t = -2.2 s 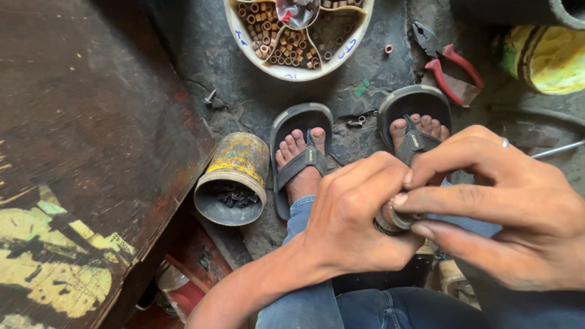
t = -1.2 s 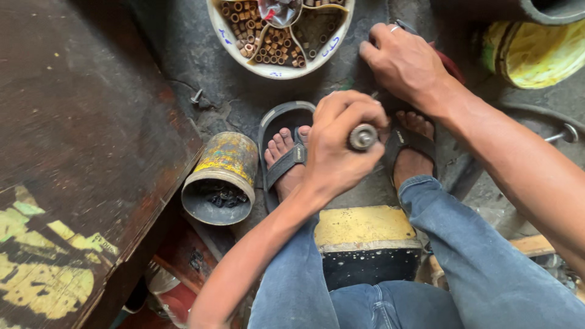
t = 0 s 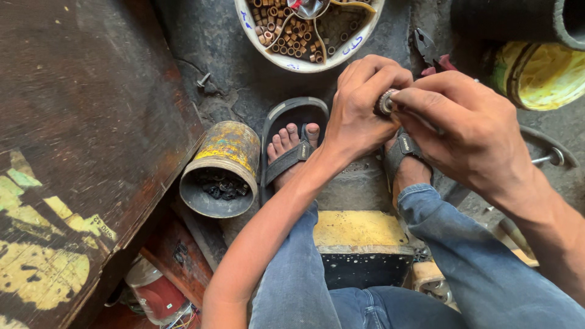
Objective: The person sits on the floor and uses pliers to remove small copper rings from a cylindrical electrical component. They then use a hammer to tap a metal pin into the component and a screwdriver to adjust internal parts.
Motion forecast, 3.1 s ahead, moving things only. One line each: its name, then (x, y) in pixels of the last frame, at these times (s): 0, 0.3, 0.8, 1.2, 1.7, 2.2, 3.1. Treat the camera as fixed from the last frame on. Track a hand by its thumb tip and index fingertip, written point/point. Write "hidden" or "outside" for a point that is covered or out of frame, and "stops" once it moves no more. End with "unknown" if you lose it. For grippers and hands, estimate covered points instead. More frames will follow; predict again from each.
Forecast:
cylindrical motor armature: (387, 103) (391, 108) (401, 116) (395, 103) (401, 104) (412, 103) (387, 94)
left hand: (406, 99)/(403, 84) (405, 103)/(408, 90) (419, 118)/(419, 100) (417, 103)/(411, 86) (421, 111)/(420, 86) (430, 111)/(429, 87) (413, 88)/(400, 79)
right hand: (402, 115)/(400, 93) (417, 124)/(397, 100) (433, 145)/(403, 115) (414, 126)/(410, 98) (431, 130)/(412, 101) (455, 115)/(432, 85) (388, 112)/(414, 113)

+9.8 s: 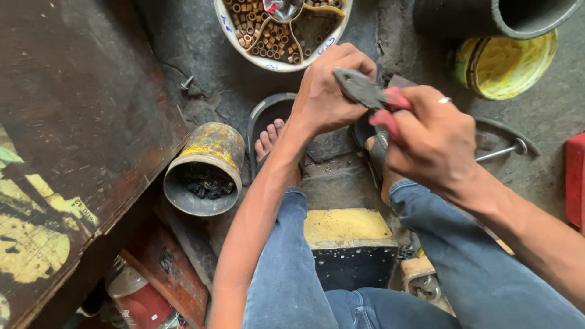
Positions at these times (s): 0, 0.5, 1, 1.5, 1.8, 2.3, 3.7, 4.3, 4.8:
cylindrical motor armature: (353, 92) (353, 93) (353, 95) (345, 87) (345, 88) (344, 89) (352, 105) (349, 99) (384, 111)
red-handled pliers: (379, 101) (411, 118) (390, 105) (404, 112) (395, 114) (414, 105) (381, 110) (437, 110) (418, 118)
small copper ring: (358, 92) (358, 94) (353, 91) (348, 88) (347, 89) (347, 89) (357, 108) (390, 115) (392, 110)
left hand: (372, 96)/(364, 79) (365, 99)/(365, 81) (363, 99)/(366, 81) (356, 97)/(355, 80) (357, 97)/(355, 80) (353, 97)/(352, 80) (363, 105)/(362, 93) (373, 112)/(386, 89) (395, 118)/(391, 93)
right hand: (394, 126)/(409, 126) (379, 126)/(401, 126) (405, 126)/(415, 129) (394, 123)/(405, 122) (385, 119)/(401, 118) (425, 131)/(415, 120) (404, 130)/(420, 113) (478, 148)/(451, 120) (437, 144)/(434, 123)

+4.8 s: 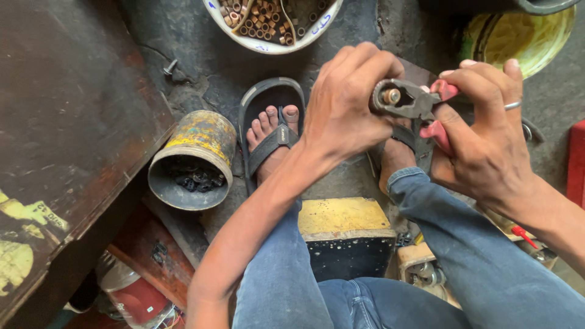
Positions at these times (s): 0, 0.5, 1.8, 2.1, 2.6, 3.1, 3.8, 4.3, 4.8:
cylindrical motor armature: (384, 98) (373, 113) (371, 162) (365, 176) (354, 179) (343, 187) (371, 169) (385, 157) (401, 130)
red-handled pliers: (422, 108) (417, 124) (429, 180) (426, 191) (414, 194) (404, 200) (432, 183) (442, 173) (452, 150)
small copper ring: (392, 96) (385, 110) (392, 158) (384, 173) (372, 179) (359, 186) (391, 165) (406, 157) (421, 126)
left hand: (395, 105)/(392, 78) (385, 123)/(384, 97) (387, 193)/(398, 164) (380, 202)/(392, 178) (377, 205)/(384, 179) (362, 216)/(374, 196) (390, 197)/(409, 172) (402, 177)/(402, 155) (416, 147)/(409, 124)
right hand: (439, 134)/(437, 111) (415, 142)/(443, 105) (444, 210)/(447, 173) (438, 218)/(444, 180) (431, 223)/(439, 186) (427, 228)/(424, 185) (439, 213)/(449, 172) (452, 201)/(465, 167) (463, 178)/(463, 140)

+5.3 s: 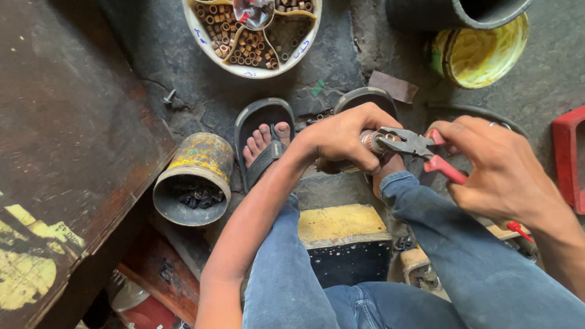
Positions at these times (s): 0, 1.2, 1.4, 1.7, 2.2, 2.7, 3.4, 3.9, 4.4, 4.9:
cylindrical motor armature: (367, 144) (348, 81) (340, 64) (326, 95) (326, 95) (326, 95) (326, 95) (326, 95) (326, 95) (332, 80)
red-handled pliers: (422, 149) (443, 90) (452, 85) (444, 93) (439, 112) (470, 111) (446, 108) (432, 109) (422, 109) (393, 112)
small copper ring: (391, 138) (425, 56) (438, 48) hidden hidden hidden hidden hidden hidden hidden
round grey patterned lid: hidden hidden hidden hidden outside outside (248, 3) outside outside outside
round white divided container of copper rings: (252, 23) (252, 23) (252, 23) (252, 23) (252, 23) (252, 23) hidden hidden (219, 34) (215, 42)
left hand: (380, 165)/(396, 146) (357, 81)/(343, 75) (354, 68)/(335, 63) outside/(311, 10) outside outside (236, 39)/(181, 25) (278, 28)/(213, 1) (234, 38)/outside (346, 92)/(318, 55)
right hand: (449, 167)/(436, 133) (439, 149)/(421, 112) (439, 144)/(425, 106) (435, 151)/(421, 114) (427, 158)/(421, 125) (439, 158)/(444, 119) (427, 158)/(426, 129) (420, 158)/(415, 127) (414, 156)/(407, 127) (393, 158)/(382, 127)

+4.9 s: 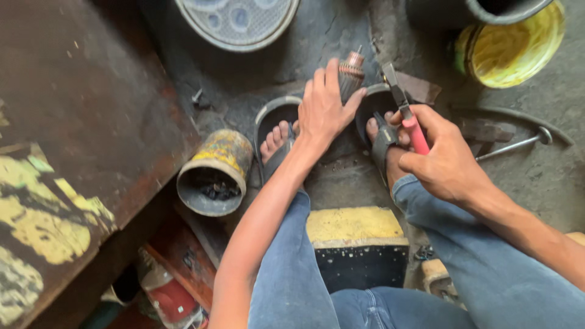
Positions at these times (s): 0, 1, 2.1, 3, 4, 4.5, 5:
cylindrical motor armature: (348, 80) (333, 116) (340, 114) (346, 96) (346, 95) (370, 118) (366, 119)
red-handled pliers: (406, 111) (334, 39) (373, 34) stops
left hand: (363, 93)/(335, 57) (321, 89)/(341, 106) (327, 79)/(340, 88) (344, 112)/(343, 84) (346, 100)/(342, 72) (355, 124)/(367, 101) (351, 123)/(364, 105)
right hand: (405, 158)/(395, 127) (329, 47)/(340, 24) (371, 114)/(349, 80) (438, 128)/(441, 108) (486, 225)/(488, 220) (465, 269)/(460, 255) (449, 220)/(451, 207)

